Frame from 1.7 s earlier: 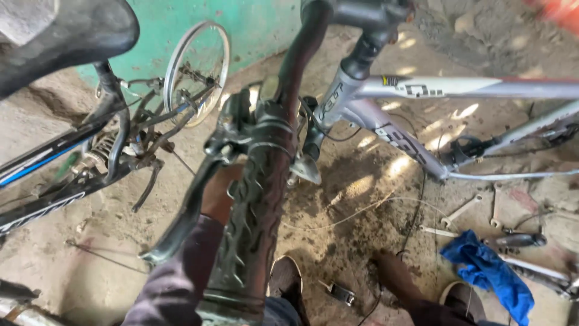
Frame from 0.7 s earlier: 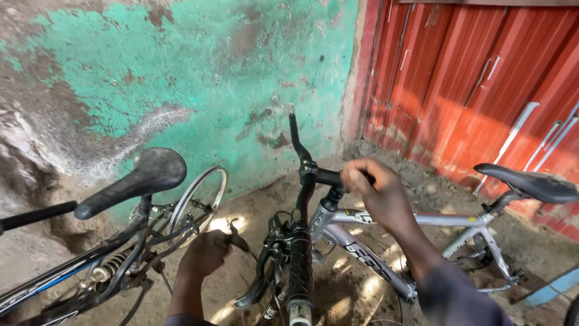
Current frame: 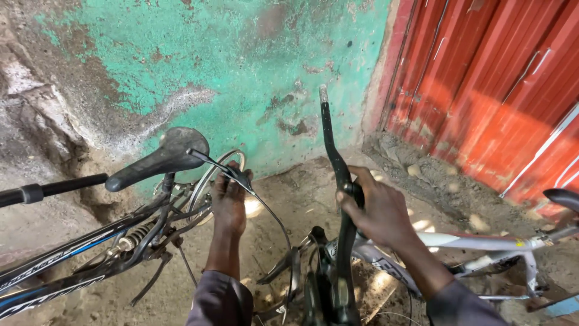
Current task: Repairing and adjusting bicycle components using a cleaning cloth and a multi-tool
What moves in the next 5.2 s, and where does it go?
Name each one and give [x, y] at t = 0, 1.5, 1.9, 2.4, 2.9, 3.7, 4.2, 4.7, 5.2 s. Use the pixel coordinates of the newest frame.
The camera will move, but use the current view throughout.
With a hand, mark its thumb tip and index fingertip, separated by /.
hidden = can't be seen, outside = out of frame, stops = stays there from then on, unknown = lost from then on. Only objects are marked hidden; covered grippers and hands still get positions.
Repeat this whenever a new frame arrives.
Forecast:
black brake lever with hose: [237, 177] [320, 99] [322, 99] [322, 121] [322, 150] [317, 173] [314, 188] [345, 172] [322, 157]
folding hex-key multi-tool: outside outside outside outside outside outside outside outside [495, 273]
silver bicycle frame with black handlebar: [385, 246] [448, 286] [447, 288] [452, 285] [439, 259] [444, 268] [446, 272] [463, 270] [443, 264]
left hand: [236, 181]/[234, 167] [318, 84]/[328, 94] [325, 79]/[328, 94] [327, 108]/[334, 116] [324, 132]/[335, 153] unknown
right hand: [340, 198]/[348, 172] [352, 274]/[371, 229] [356, 276]/[368, 233] [357, 268]/[370, 221] [365, 236]/[369, 194] outside outside outside [496, 275]/[490, 252]

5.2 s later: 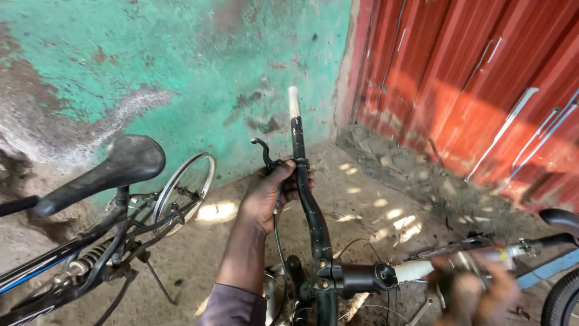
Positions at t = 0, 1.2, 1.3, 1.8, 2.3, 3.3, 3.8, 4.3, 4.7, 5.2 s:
folding hex-key multi-tool: [455, 276] [364, 220] [359, 212] [346, 182] [346, 183] [348, 181] [345, 166] [346, 159] [346, 154] [343, 162]
silver bicycle frame with black handlebar: [404, 272] [403, 282] [403, 281] [405, 283] [407, 281] [408, 280] [409, 281] [410, 282] stops
right hand: [457, 278]/[452, 253] [360, 193]/[350, 195] [352, 184]/[343, 186] [349, 162]/[346, 160] [331, 161]/[329, 165] [340, 162]/[336, 161] [335, 159]/[331, 154] [338, 167]/[331, 155] [339, 165]/[329, 152] [343, 169]/[329, 160]

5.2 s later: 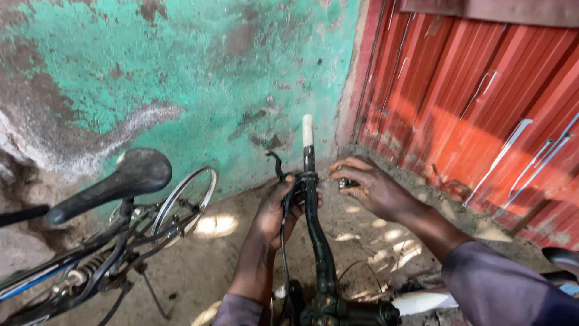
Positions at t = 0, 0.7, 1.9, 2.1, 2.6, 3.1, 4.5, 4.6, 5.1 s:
silver bicycle frame with black handlebar: [414, 302] [405, 303] [325, 258] [327, 262] [330, 271] [410, 292] stops
right hand: [346, 189]/[333, 179] [343, 192]/[335, 180] [347, 187]/[344, 171] [350, 184]/[344, 167] [349, 179]/[341, 162] [349, 170]/[351, 164] [357, 188]/[351, 164] [354, 185]/[351, 170] [346, 170]/[344, 163]

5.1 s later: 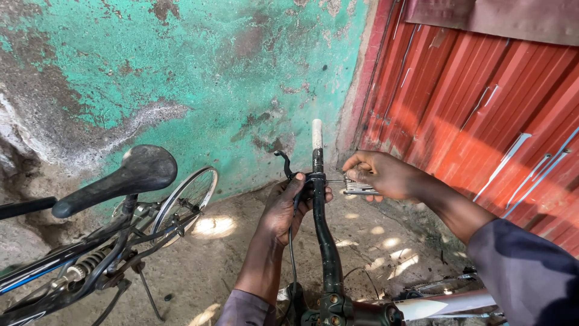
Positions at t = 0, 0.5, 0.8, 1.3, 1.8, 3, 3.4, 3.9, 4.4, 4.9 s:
folding hex-key multi-tool: [360, 186] [352, 185] [356, 185] [353, 184] [348, 177] [349, 185] [348, 183] [358, 180] stops
silver bicycle frame with black handlebar: [415, 309] [415, 310] [417, 312] [417, 313] [413, 309] [331, 282] [409, 311] [414, 305] [413, 309] [416, 311]
right hand: [351, 176]/[348, 169] [358, 194]/[348, 168] [355, 195]/[351, 174] [351, 196]/[351, 181] [347, 183]/[349, 170] [351, 194]/[345, 166] [349, 190]/[340, 170] [357, 186]/[348, 180] [345, 197]/[347, 177] [358, 197]/[353, 181]

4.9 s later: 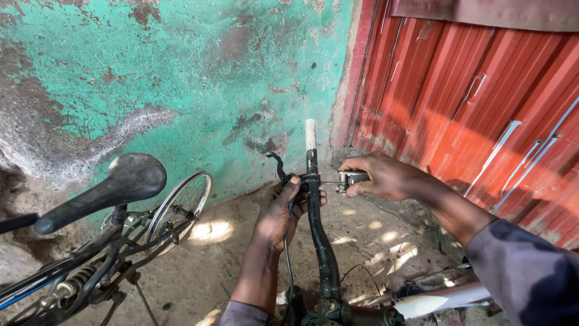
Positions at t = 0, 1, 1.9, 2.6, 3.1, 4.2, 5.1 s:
folding hex-key multi-tool: [353, 179] [358, 194] [351, 187] [348, 189] [351, 185] [347, 192] [347, 190]
silver bicycle frame with black handlebar: [415, 306] [415, 306] [412, 303] [410, 320] [420, 314] [408, 312] [417, 310]
left hand: [297, 178]/[306, 179] [298, 180]/[308, 178] [295, 180]/[306, 180] [295, 198]/[315, 192] [298, 191]/[312, 187] [299, 186]/[306, 183] [299, 186]/[309, 181]
right hand: [353, 193]/[348, 177] [347, 180]/[336, 176] [347, 196]/[348, 177] [347, 192]/[344, 182] [346, 193]/[353, 176] [349, 190]/[334, 184] [341, 190]/[349, 180]

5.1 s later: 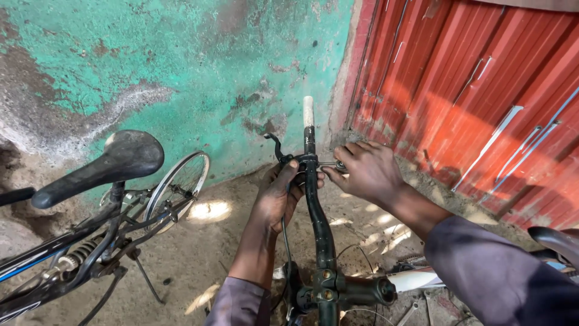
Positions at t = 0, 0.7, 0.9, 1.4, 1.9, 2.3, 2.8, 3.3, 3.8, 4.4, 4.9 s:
black brake lever with hose: [290, 164] [291, 162] [290, 162] [286, 157] [283, 154] [281, 133] stops
folding hex-key multi-tool: [342, 167] [345, 167] [343, 166] [429, 235] hidden hidden hidden hidden outside stops
silver bicycle frame with black handlebar: [407, 281] [408, 278] [405, 277] [408, 277] [394, 279] [358, 241] [355, 221] [360, 219] [361, 221] [354, 217] [357, 216]
left hand: [294, 161]/[305, 157] [294, 163]/[303, 161] [294, 162]/[302, 159] [290, 157]/[303, 157] [287, 154]/[298, 156] [249, 186]/[254, 194] [299, 262]/[279, 250] [297, 257]/[286, 255] [296, 260]/[275, 253] [293, 259]/[272, 251] [298, 254]/[279, 254]
right hand: [337, 167]/[345, 157] [332, 163]/[342, 178] [334, 154]/[346, 169] [415, 213]/[418, 237] outside/[383, 324] [364, 243]/[363, 230] [360, 231]/[364, 212] [383, 232]/[380, 211] [391, 236]/[392, 215] [396, 239]/[398, 215] [389, 236]/[391, 211]

